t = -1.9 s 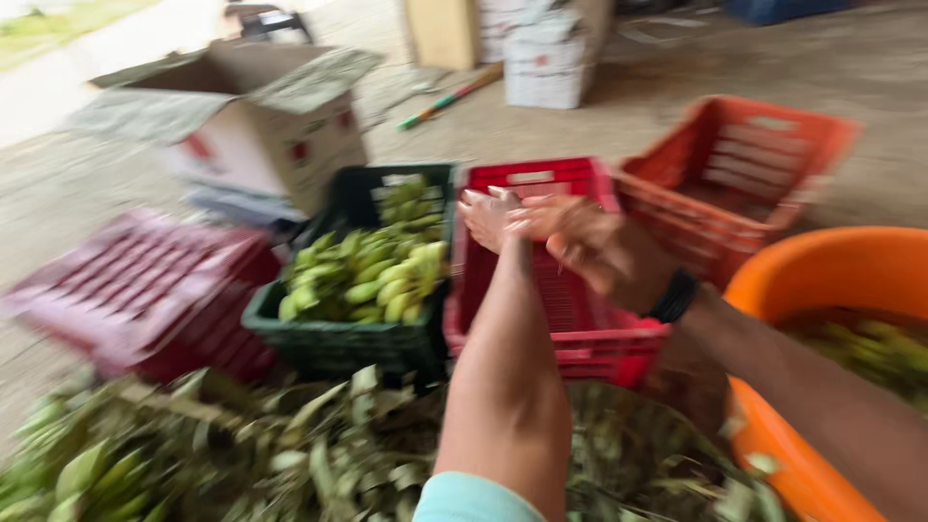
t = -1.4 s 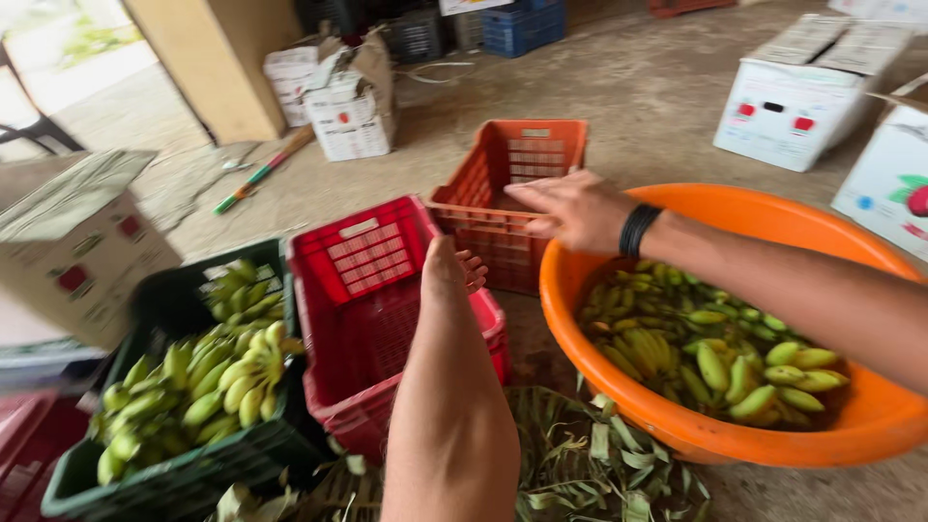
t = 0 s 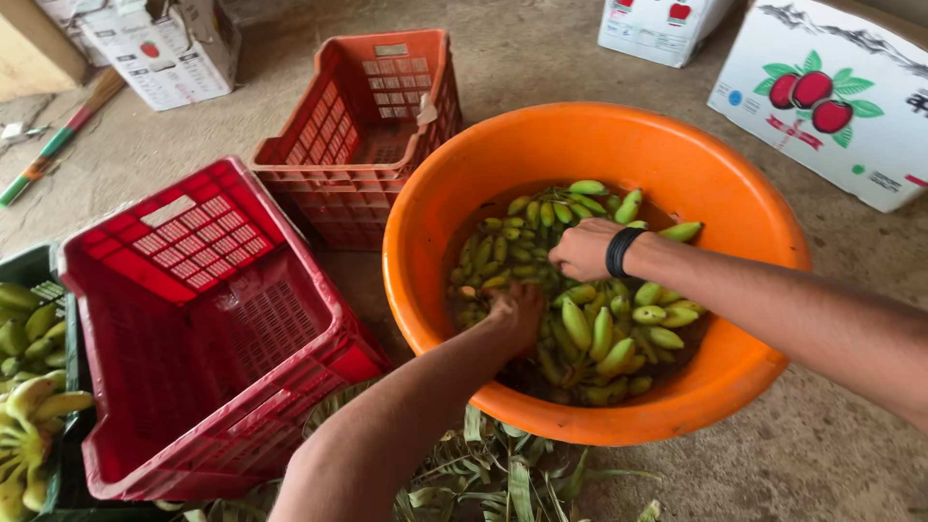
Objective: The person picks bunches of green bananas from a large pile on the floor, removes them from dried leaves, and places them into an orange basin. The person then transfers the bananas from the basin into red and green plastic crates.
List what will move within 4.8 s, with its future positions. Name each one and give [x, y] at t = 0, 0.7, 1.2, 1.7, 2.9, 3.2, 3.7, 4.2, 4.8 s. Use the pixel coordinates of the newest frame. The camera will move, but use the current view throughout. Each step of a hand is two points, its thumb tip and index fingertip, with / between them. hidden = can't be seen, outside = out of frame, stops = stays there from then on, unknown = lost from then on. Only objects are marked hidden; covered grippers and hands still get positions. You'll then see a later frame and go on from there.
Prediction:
green banana bunch with pale cut stem: hidden [534, 252] [568, 258] [560, 277] [549, 270] [561, 219] [484, 194] [321, 251] outside
left hand: [524, 356]/[538, 296] [537, 243]/[501, 246] [556, 282]/[547, 255] [549, 295]/[542, 277] [554, 287]/[543, 255] [571, 245]/[547, 204] [487, 234]/[461, 180] [303, 248]/[305, 232] outside
right hand: [571, 265]/[566, 266] [621, 226]/[603, 232] [611, 242]/[586, 230] [576, 288]/[558, 252] [566, 266]/[552, 245] [573, 206]/[557, 194] [495, 178]/[476, 161] [316, 220]/[297, 192] [94, 455]/[83, 452]

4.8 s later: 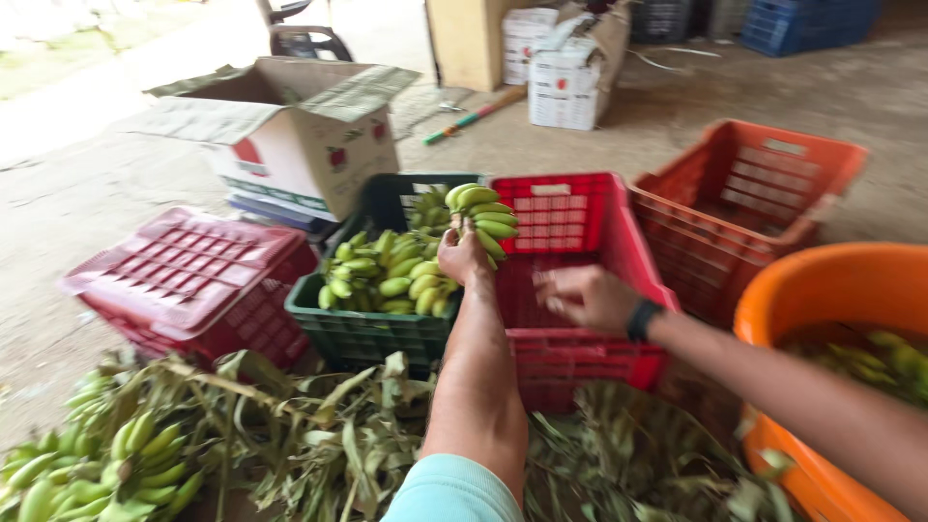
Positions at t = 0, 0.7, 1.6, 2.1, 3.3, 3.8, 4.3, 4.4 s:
small green banana cluster: hidden hidden hidden hidden [879, 375] [880, 289] [648, 235] [575, 237]
left hand: [468, 218]/[459, 227] [490, 189]/[487, 185] [832, 393]/[835, 386] [883, 361]/[885, 343] [885, 346]/[871, 328] [876, 250]/[820, 251] [632, 199]/[642, 203] [548, 207]/[562, 208]
right hand: [553, 305]/[544, 299] [598, 315]/[593, 314] [818, 433]/[849, 445] [824, 416]/[827, 414] [867, 387]/[880, 381] [891, 277]/[909, 270] [654, 216]/[661, 215] [582, 220]/[589, 215]

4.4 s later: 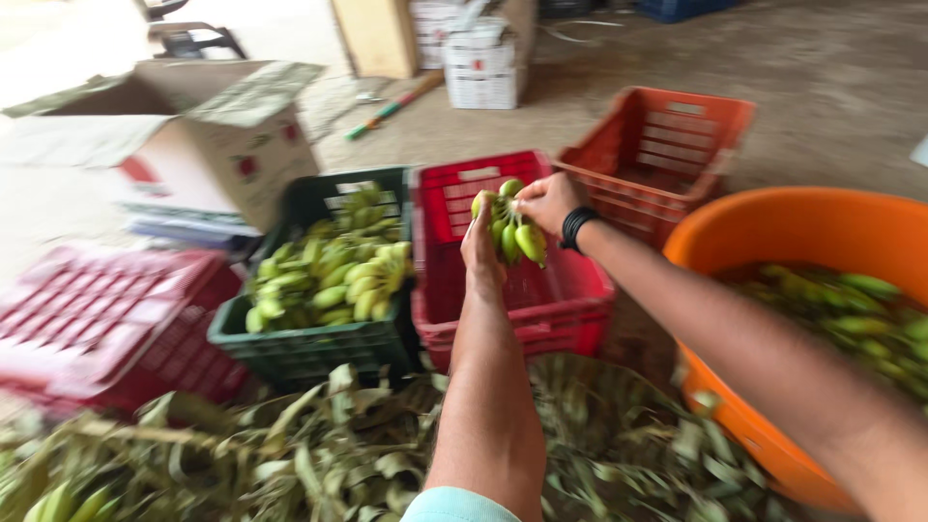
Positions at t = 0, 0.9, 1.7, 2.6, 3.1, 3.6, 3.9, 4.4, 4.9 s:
fan-shaped light green banana bunch: hidden hidden [778, 348] [760, 308] [737, 327] [741, 336] [808, 303] [792, 256] [786, 254]
left hand: [480, 199]/[495, 198] [487, 176]/[511, 179] [736, 323]/[735, 316] [736, 306]/[735, 293] [752, 259]/[764, 249] [763, 263]/[775, 254] [768, 242]/[740, 237] [807, 248]/[792, 257] [776, 251]/[773, 237]
right hand: [515, 207]/[521, 201] [671, 279]/[680, 273] [808, 384]/[825, 378] [825, 302]/[813, 306] [742, 339]/[758, 317] [749, 328]/[758, 304] [824, 293]/[818, 274] [830, 252]/[814, 239] [800, 252]/[795, 224]

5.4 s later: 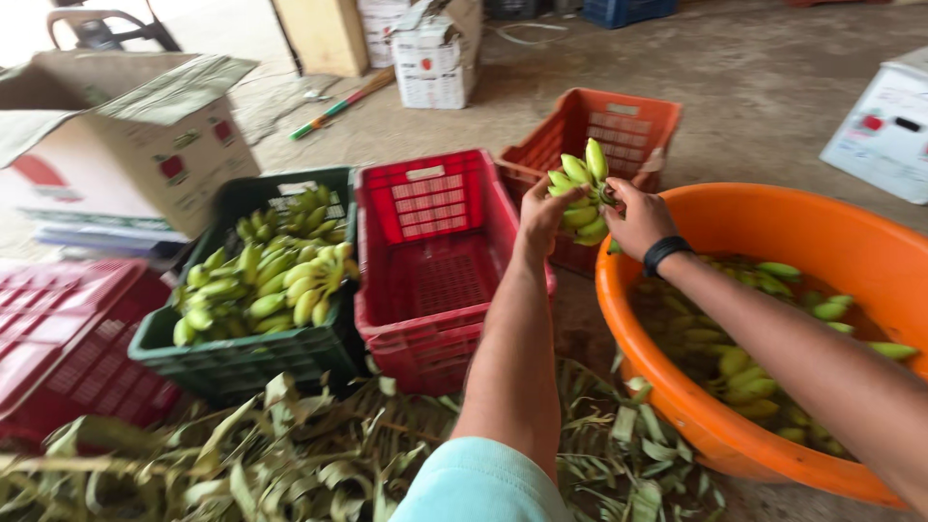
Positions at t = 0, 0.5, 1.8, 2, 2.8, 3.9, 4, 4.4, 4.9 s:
fan-shaped light green banana bunch: [583, 196] [347, 208] hidden hidden hidden hidden hidden hidden hidden
plump green banana bunch: hidden hidden hidden hidden hidden [716, 260] [706, 281] [682, 330] [663, 339]
left hand: [582, 187]/[573, 170] [332, 195]/[327, 198] [679, 262]/[694, 256] [675, 271]/[687, 264] [659, 291]/[666, 287] [702, 235]/[689, 246] [696, 253]/[678, 261] [659, 348]/[649, 327] [638, 331]/[641, 319]
right hand: [604, 208]/[611, 183] [465, 245]/[464, 239] [708, 357]/[705, 344] [660, 354]/[644, 327] [657, 366]/[641, 350] [737, 279]/[725, 250] [738, 291]/[728, 261] [762, 346]/[766, 331] [756, 358]/[762, 353]

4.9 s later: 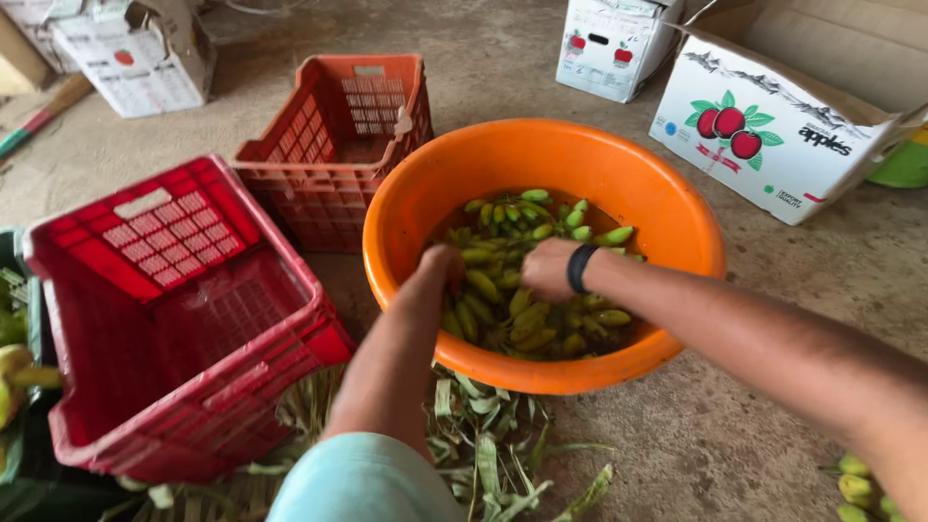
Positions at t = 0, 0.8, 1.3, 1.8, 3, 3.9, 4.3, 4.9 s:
plump green banana bunch: [473, 297] [465, 188] [471, 190] [404, 172] outside stops
large fan of green bananas: [534, 322] [534, 322] [534, 322] [534, 322] hidden [525, 322] [501, 332] [469, 301]
left hand: [449, 298]/[452, 283] [444, 189]/[449, 150] [444, 202]/[445, 167] [365, 166]/[360, 154] [271, 189]/[285, 167] [409, 228]/[429, 213] [417, 239]/[439, 225] [421, 233]/[432, 220]
right hand: [538, 293]/[543, 284] [459, 228]/[466, 162] [461, 243]/[476, 177] [437, 229]/[450, 165] [497, 360]/[486, 342] [511, 310]/[520, 304] [490, 330]/[485, 325] [476, 288]/[476, 274]

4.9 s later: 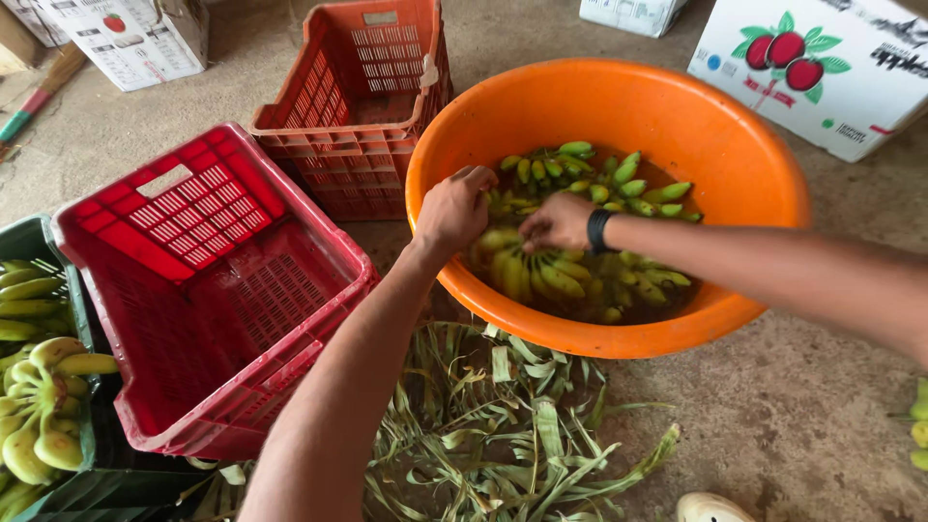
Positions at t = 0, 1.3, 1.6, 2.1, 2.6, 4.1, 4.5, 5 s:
small light green banana bunch: hidden [460, 170] [286, 154] outside outside hidden hidden hidden
large fan of green bananas: [534, 265] hidden hidden hidden hidden [566, 256] [593, 248] [612, 202]
left hand: [480, 195]/[491, 181] [445, 170]/[424, 145] [278, 171]/[250, 164] outside outside [507, 260]/[503, 253] [565, 223]/[547, 204] [622, 241]/[561, 186]
right hand: [530, 252]/[526, 237] [610, 204]/[597, 186] [613, 250]/[595, 225] unknown

